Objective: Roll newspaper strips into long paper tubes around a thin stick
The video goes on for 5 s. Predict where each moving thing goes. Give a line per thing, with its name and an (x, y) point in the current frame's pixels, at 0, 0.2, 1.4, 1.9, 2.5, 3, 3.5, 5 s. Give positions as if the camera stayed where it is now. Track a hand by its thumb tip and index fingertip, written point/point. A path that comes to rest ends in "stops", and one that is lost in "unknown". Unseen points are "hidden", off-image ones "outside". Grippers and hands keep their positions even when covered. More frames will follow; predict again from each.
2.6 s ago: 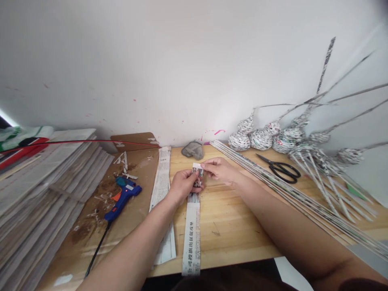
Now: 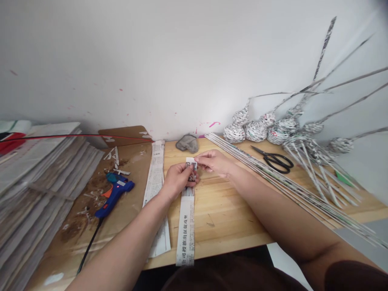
newspaper strip with bold headline: (187, 209) (187, 209) (188, 209) (188, 210) (191, 210) (191, 209) (190, 210) (195, 209)
left hand: (197, 165)/(197, 171) (197, 165)/(197, 172) (199, 166)/(199, 167) (198, 165)/(198, 169) (201, 169)/(202, 172) (201, 169)/(203, 171) (201, 169)/(203, 170) (202, 170)/(208, 173)

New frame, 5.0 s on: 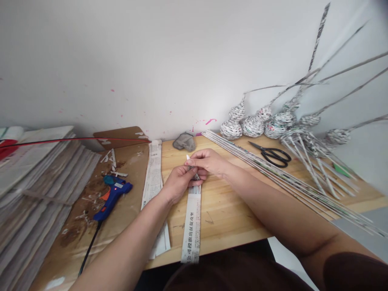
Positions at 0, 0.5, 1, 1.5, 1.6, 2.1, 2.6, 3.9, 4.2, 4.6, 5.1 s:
newspaper strip with bold headline: (193, 208) (195, 206) (194, 206) (192, 205) (191, 207) (191, 206) (192, 206) (197, 200) stops
left hand: (199, 169)/(205, 171) (202, 171)/(206, 173) (203, 170)/(206, 174) (197, 167)/(202, 168) (197, 166)/(201, 169) (195, 166)/(199, 168) (199, 166)/(202, 174) (193, 144)/(190, 132) (180, 178)/(182, 164) (164, 213)/(172, 189) (156, 216)/(160, 189)
right hand: (187, 162)/(190, 165) (188, 158)/(194, 161) (186, 161)/(194, 164) (188, 148)/(189, 135) (185, 145)/(186, 138) (192, 143)/(191, 153) (191, 164)/(188, 167) (198, 152)/(195, 155) (197, 154)/(194, 155) stops

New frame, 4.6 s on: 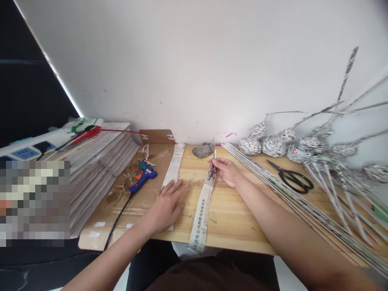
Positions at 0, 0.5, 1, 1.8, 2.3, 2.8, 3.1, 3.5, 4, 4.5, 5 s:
left hand: (177, 200)/(187, 183) (171, 200)/(178, 181) (209, 171)/(209, 160) (214, 171)/(213, 173) (219, 175)/(220, 180) (219, 177)/(222, 180) (220, 177)/(224, 181) (220, 177)/(226, 180) (222, 180)/(225, 181) stops
right hand: (213, 161)/(210, 162) (212, 161)/(210, 162) (211, 162)/(208, 163) (210, 163)/(206, 164) (210, 165)/(216, 169) (217, 155)/(211, 160) (217, 156)/(211, 163) (219, 155)/(212, 164) (215, 161)/(214, 166) (215, 161)/(215, 165) (215, 161)/(212, 165)

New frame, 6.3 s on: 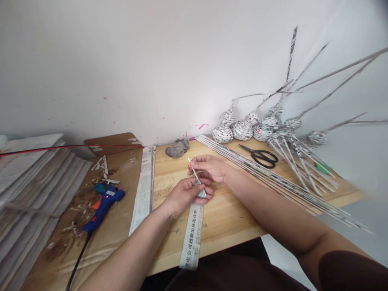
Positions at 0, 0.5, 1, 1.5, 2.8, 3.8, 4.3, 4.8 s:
newspaper strip with bold headline: (196, 212) (195, 211) (194, 211) (190, 204) (195, 206) stops
left hand: (206, 184)/(211, 184) (205, 183)/(210, 183) (206, 182)/(211, 184) (191, 170)/(201, 171) (201, 178)/(207, 181) (205, 183)/(210, 188) stops
right hand: (192, 164)/(191, 167) (191, 163)/(192, 167) (190, 167)/(193, 169) (175, 155)/(173, 149) (188, 165)/(188, 168) (193, 157)/(189, 160) (192, 161)/(194, 165) (192, 163)/(190, 167)

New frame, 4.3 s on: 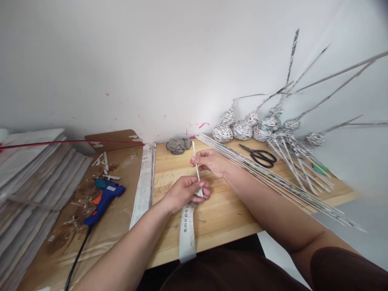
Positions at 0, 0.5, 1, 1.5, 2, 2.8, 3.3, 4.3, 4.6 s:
right hand: (193, 159)/(194, 163) (192, 161)/(191, 164) (194, 158)/(195, 162) (192, 162)/(189, 167) (193, 162)/(195, 165) (192, 167)/(191, 169) (193, 159)/(194, 164) stops

